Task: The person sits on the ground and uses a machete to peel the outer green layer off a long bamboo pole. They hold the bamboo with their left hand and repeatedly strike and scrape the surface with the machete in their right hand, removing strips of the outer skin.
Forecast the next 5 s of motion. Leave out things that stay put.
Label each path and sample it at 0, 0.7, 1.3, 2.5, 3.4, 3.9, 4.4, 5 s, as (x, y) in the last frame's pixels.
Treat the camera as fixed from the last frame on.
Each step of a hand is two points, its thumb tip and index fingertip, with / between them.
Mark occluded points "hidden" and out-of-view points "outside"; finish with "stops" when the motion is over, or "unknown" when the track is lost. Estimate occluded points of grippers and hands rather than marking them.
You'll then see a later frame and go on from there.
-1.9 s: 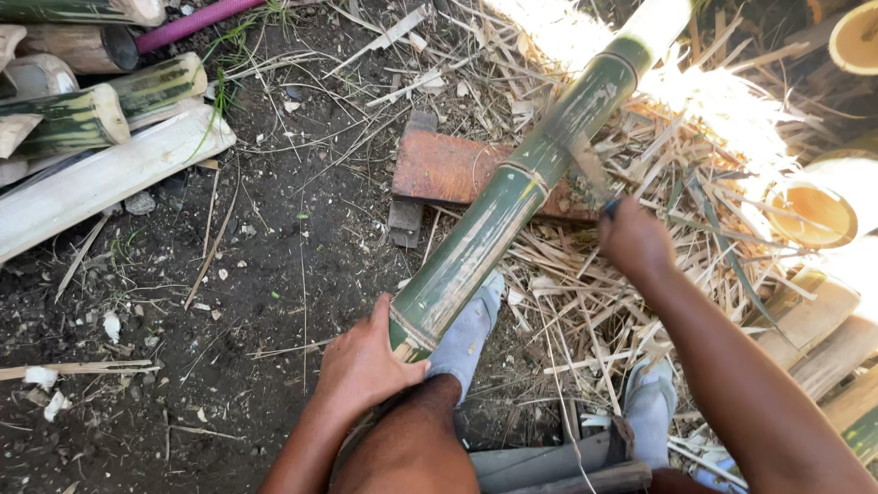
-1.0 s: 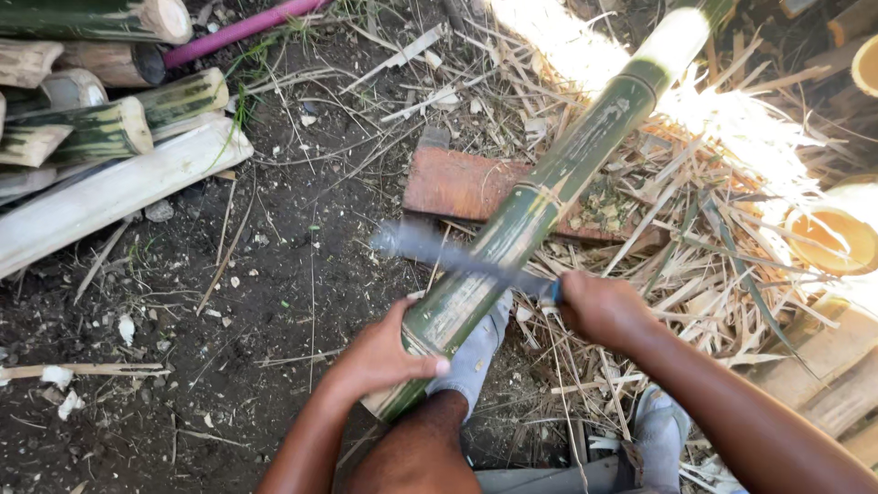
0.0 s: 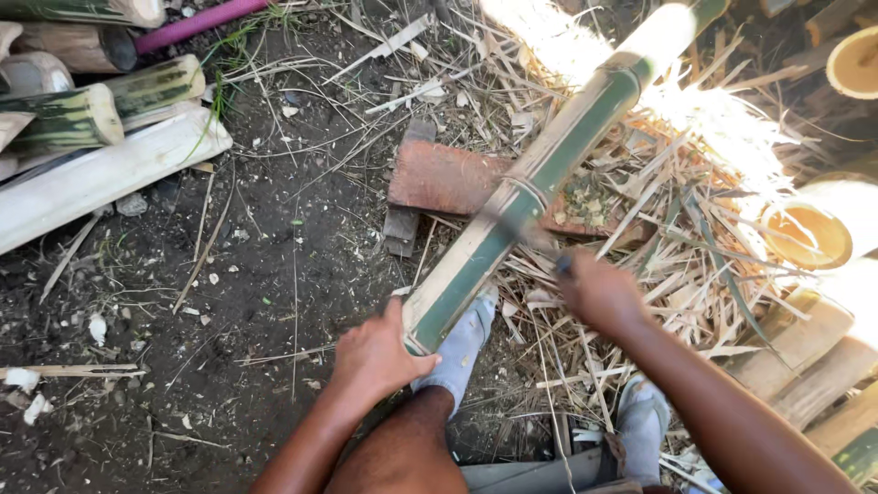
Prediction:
machete with blue handle: (524, 233) (462, 260) (510, 172) (442, 250) (478, 243) (490, 238) (477, 239) (456, 240)
left hand: (434, 362)/(393, 310) (436, 361)/(400, 310) (435, 353)/(408, 306) (421, 331)/(417, 294) (429, 360)/(389, 299) (428, 359)/(394, 300) (425, 353)/(394, 292) (422, 344)/(398, 286)
right hand: (563, 280)/(573, 273) (537, 288)/(552, 278) (563, 239)/(584, 243) (548, 265)/(558, 266) (547, 290)/(560, 286) (555, 263)/(573, 263) (560, 263)/(574, 263) (547, 260)/(561, 259)

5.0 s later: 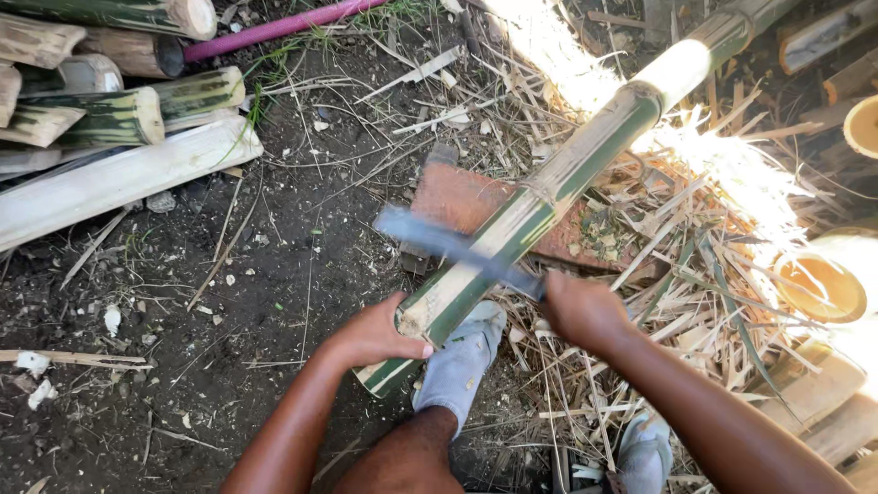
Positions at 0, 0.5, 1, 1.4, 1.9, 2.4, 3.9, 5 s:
long green bamboo pole: (562, 181) (571, 194) (580, 194) (578, 193) (571, 190) (576, 192) (589, 197) (579, 209)
machete with blue handle: (469, 255) (596, 200) (524, 251) (490, 279) (553, 193) (603, 174) (483, 296) (598, 214)
left hand: (429, 354)/(409, 295) (428, 361)/(415, 302) (438, 365)/(401, 296) (439, 363)/(404, 297) (441, 361)/(411, 298) (433, 351)/(440, 319) (452, 370)/(418, 297) (450, 372)/(425, 311)
right hand: (557, 282)/(570, 282) (629, 260)/(658, 247) (560, 299)/(581, 297) (570, 292)/(586, 290) (595, 271)/(610, 273) (627, 243)/(649, 253) (566, 319)/(577, 313) (625, 252)/(645, 264)

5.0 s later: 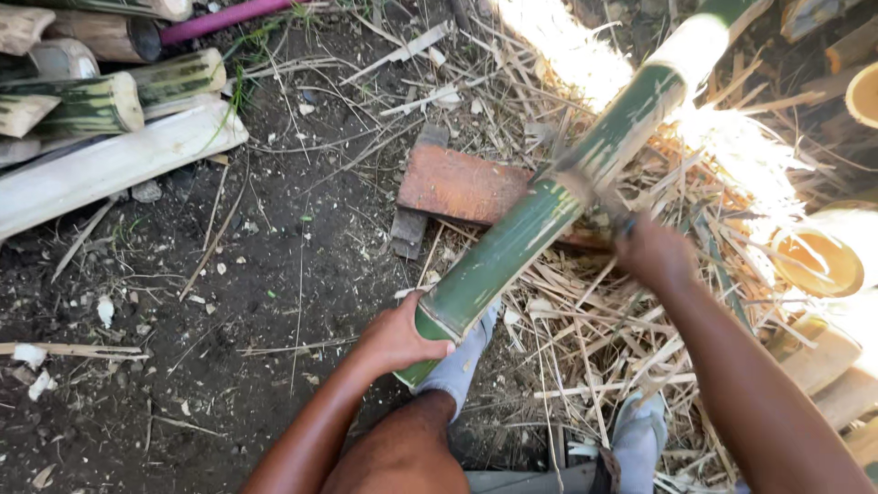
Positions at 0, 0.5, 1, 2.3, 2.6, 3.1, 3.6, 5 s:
long green bamboo pole: (569, 185) (570, 180) (569, 180) (571, 209) (563, 205) (557, 200) (557, 206) (545, 208)
machete with blue handle: (590, 189) (627, 171) (532, 230) (608, 186) (557, 229) (484, 257) (597, 166) (456, 293)
left hand: (447, 352)/(421, 294) (430, 342)/(394, 288) (436, 349)/(402, 291) (442, 358)/(425, 309) (446, 357)/(414, 298) (446, 348)/(420, 291) (445, 357)/(414, 290) (419, 370)/(384, 294)
right hand: (618, 227)/(639, 238) (645, 235)/(670, 231) (574, 271)/(588, 260) (620, 254)/(639, 259) (572, 290)/(584, 289) (563, 290)/(583, 279) (607, 242)/(620, 245) (563, 281)/(572, 284)

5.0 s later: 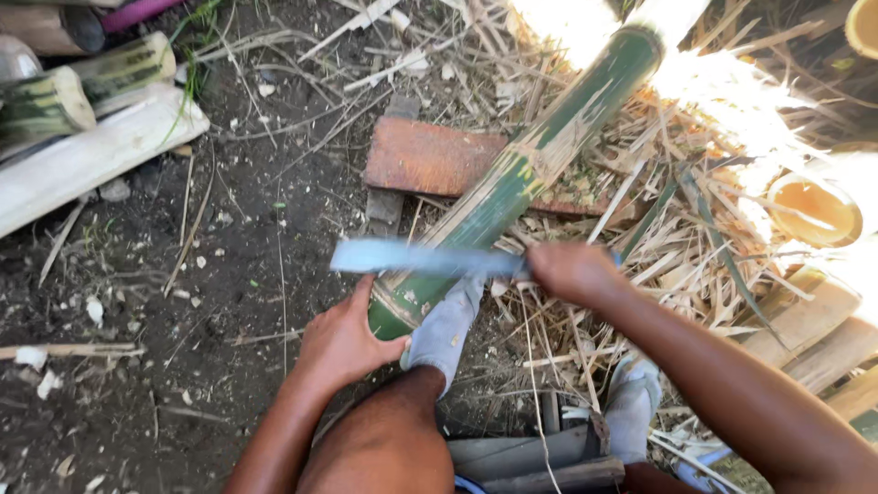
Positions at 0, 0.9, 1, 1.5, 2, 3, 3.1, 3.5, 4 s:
long green bamboo pole: (528, 165) (489, 221) (480, 230) (518, 204) (508, 195) (503, 194) (513, 182) (519, 185) (527, 176)
machete with blue handle: (442, 259) (545, 169) (499, 184) (571, 126) (452, 241) (514, 112) (470, 236) (566, 166) (700, 66)
left hand: (405, 345)/(363, 268) (409, 354)/(371, 279) (412, 349)/(379, 287) (477, 282)/(458, 224) (421, 352)/(395, 294) (419, 331)/(407, 276) (417, 330)/(405, 269) (412, 331)/(400, 275) (406, 324)/(402, 269)
right hand: (553, 240)/(562, 243) (577, 216)/(599, 209) (575, 233)/(593, 220) (615, 215)/(631, 211) (513, 285)/(536, 269) (565, 177)/(596, 186) (536, 256)/(566, 244) (678, 127)/(708, 135) (749, 131)/(790, 128)

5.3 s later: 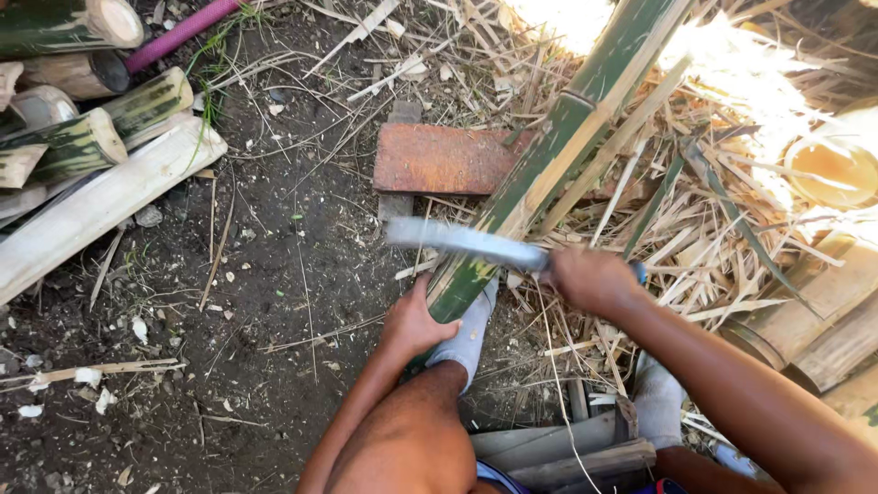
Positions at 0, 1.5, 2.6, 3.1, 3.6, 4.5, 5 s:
long green bamboo pole: (538, 172) (527, 186) (544, 165) (544, 170) (549, 168) (549, 160) (574, 146)
machete with blue handle: (480, 244) (479, 236) (511, 222) (703, 33) (489, 230) (588, 70) (666, 57)
left hand: (458, 325)/(426, 269) (448, 325)/(436, 274) (441, 330)/(415, 272) (444, 328)/(424, 272) (432, 316)/(403, 263) (435, 310)/(417, 265) (431, 320)/(406, 261)
right hand: (544, 268)/(562, 251) (550, 267)/(578, 265) (592, 208)/(623, 206) (697, 76)/(725, 95) (587, 242)/(598, 232) (632, 165)/(654, 170) (706, 147)/(740, 135)

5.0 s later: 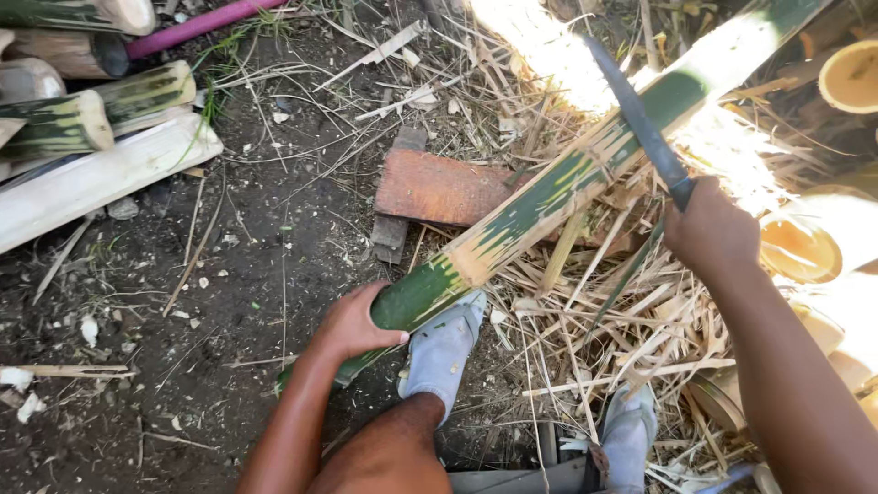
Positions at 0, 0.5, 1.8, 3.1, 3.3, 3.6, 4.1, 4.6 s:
machete with blue handle: (642, 123) (467, 249) (538, 171) (630, 130) (585, 164) (554, 146) (486, 223) (636, 146)
left hand: (402, 340)/(384, 279) (401, 331)/(377, 272) (401, 338)/(385, 282) (401, 332)/(365, 276) (397, 336)/(368, 283) stops
right hand: (671, 207)/(699, 200) (559, 282)/(570, 273) (604, 238)/(619, 239) (648, 214)/(679, 213) (612, 244)/(623, 249) (610, 231)/(630, 232) (582, 258)/(584, 252) (669, 199)/(674, 198)

